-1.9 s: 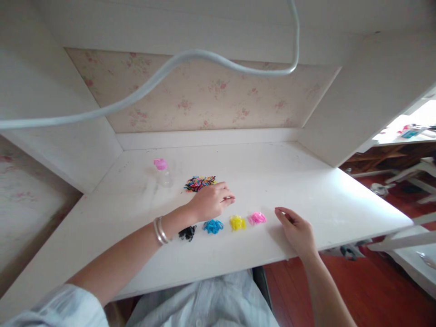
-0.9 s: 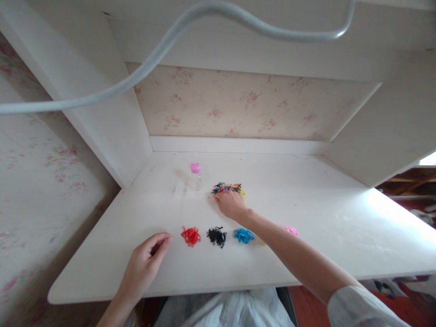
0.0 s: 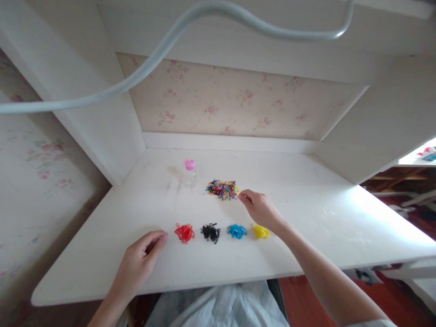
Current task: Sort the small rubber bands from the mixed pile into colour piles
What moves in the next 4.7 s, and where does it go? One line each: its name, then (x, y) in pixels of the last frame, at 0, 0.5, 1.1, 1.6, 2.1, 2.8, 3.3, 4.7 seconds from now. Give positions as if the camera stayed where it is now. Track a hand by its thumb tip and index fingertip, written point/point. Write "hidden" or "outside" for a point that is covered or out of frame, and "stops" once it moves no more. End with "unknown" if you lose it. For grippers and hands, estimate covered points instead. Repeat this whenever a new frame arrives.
pink rubber band: (238, 196) (291, 228) hidden hidden hidden hidden hidden hidden
pale rubber band: hidden hidden hidden hidden hidden (233, 184) (267, 219) hidden
left hand: (165, 240)/(166, 237) (172, 241)/(170, 239) (199, 227)/(198, 228) (219, 194)/(219, 195) (223, 187)/(220, 184) (233, 183)/(232, 187) (267, 214)/(264, 217) (160, 227)/(161, 223)
right hand: (242, 196)/(240, 200) (295, 229)/(291, 229) (297, 228)/(292, 227) (302, 225)/(298, 227) (301, 226)/(297, 226) (301, 225)/(297, 226) (301, 226)/(296, 226) (245, 197)/(242, 193)

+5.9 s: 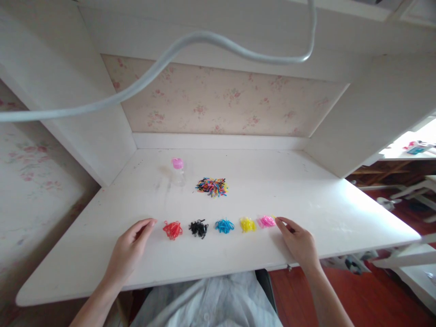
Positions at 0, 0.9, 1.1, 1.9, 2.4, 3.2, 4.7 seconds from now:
left hand: (153, 225)/(154, 223) (157, 224)/(157, 222) (156, 225)/(156, 223) (216, 196)/(215, 197) (216, 194)/(215, 195) (217, 220)/(219, 215) (152, 227)/(151, 225)
right hand: (278, 221)/(277, 221) (254, 228)/(252, 224) (255, 229)/(252, 225) (285, 225)/(285, 225) (285, 226)/(284, 225) (288, 222)/(287, 223) (235, 220)/(235, 226)

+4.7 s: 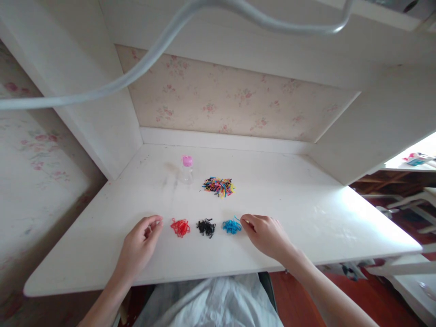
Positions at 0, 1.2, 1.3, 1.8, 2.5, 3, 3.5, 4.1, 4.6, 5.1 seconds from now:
yellow rubber band: hidden hidden hidden hidden hidden (224, 193) (258, 214) (262, 220) hidden hidden
left hand: (162, 224)/(160, 221) (166, 223)/(164, 221) (166, 223)/(164, 221) (165, 225)/(164, 222) (165, 225)/(164, 222) (165, 225)/(165, 223) (167, 225)/(166, 223) (168, 224)/(165, 223) (177, 221)/(173, 219) (223, 203)/(221, 203)
right hand: (245, 221)/(244, 227) (233, 197)/(230, 193) (230, 194)/(228, 190) (229, 193)/(228, 194) (228, 193)/(227, 195) (229, 192)/(228, 195) (263, 212)/(259, 218) (269, 220)/(267, 230) (293, 227)/(288, 227) (295, 225)/(291, 224)

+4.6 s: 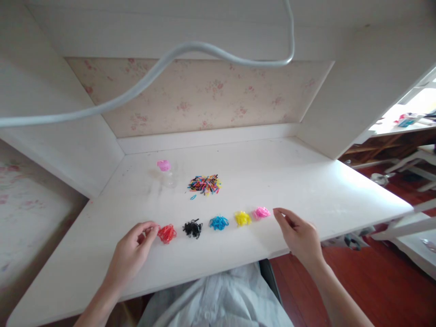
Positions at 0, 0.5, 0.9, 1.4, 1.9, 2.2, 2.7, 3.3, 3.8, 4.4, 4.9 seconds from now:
blue rubber band: (193, 197) (193, 197) (193, 197) (193, 197) (193, 197) (193, 197) (193, 197) (193, 197) (194, 196) (218, 219) hidden
yellow rubber band: hidden hidden hidden (217, 193) (233, 207) (238, 213) (236, 213) stops
left hand: (157, 229)/(155, 227) (206, 202)/(205, 202) (208, 193)/(207, 194) (217, 196)/(216, 198) (233, 205)/(234, 206) (239, 213)/(238, 214) (238, 214)/(237, 217) (193, 197)/(195, 196) (191, 197)/(192, 200) (216, 219)/(216, 223) (184, 210)/(189, 211)
right hand: (275, 213)/(274, 213) (280, 210)/(278, 210) (280, 210)/(278, 210) (280, 209)/(277, 209) (280, 209)/(278, 210) (280, 209)/(277, 210) (279, 209)/(278, 210) (279, 210)/(277, 211) (277, 210)/(276, 210) (277, 210)/(277, 210) (280, 206)/(279, 205)

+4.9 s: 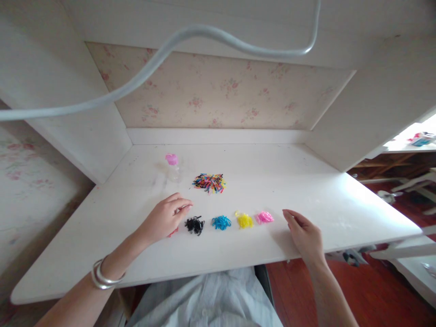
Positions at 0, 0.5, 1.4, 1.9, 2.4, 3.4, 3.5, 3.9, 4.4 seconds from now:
red rubber band: hidden hidden (227, 186) (175, 210) (165, 224) hidden hidden hidden hidden
pink rubber band: hidden hidden hidden hidden hidden hidden hidden (210, 188) (230, 200)
left hand: (189, 206)/(194, 208) (140, 227)/(143, 223) (141, 227)/(146, 221) (141, 225)/(146, 223) (141, 226)/(146, 222) (194, 206)/(195, 209) (204, 202)/(202, 204) (211, 191)/(208, 194) (229, 200)/(228, 201)
right hand: (285, 213)/(284, 212) (235, 191)/(234, 194) (231, 184)/(230, 189) (181, 213)/(187, 223) (174, 228)/(175, 232) (261, 226)/(260, 224) (261, 227)/(259, 224) (264, 230)/(261, 227) (269, 230)/(266, 227)

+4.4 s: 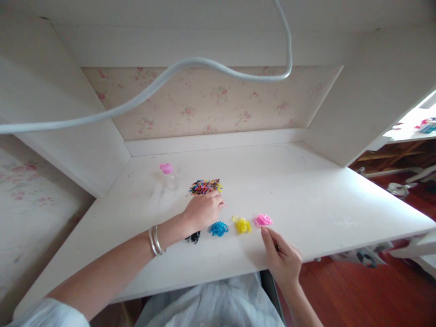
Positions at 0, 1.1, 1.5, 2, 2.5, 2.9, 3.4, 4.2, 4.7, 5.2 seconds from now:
pink rubber band: hidden hidden hidden hidden (219, 194) (259, 212) (266, 220) hidden hidden hidden
left hand: (223, 205)/(223, 207) (240, 202)/(240, 205) (161, 219)/(164, 218) (140, 238)/(143, 235) (142, 239)/(145, 237) (145, 238)/(147, 236) (147, 238)/(148, 236) (170, 223)/(174, 224) (210, 198)/(209, 199) (207, 196)/(207, 198)
right hand: (264, 234)/(262, 231) (272, 231)/(269, 229) (262, 221)/(262, 220) (218, 197)/(222, 199) (221, 194)/(223, 199) (261, 213)/(261, 212) (268, 224)/(268, 221) (280, 218)/(283, 218) (282, 222)/(283, 220) (282, 222)/(283, 221)

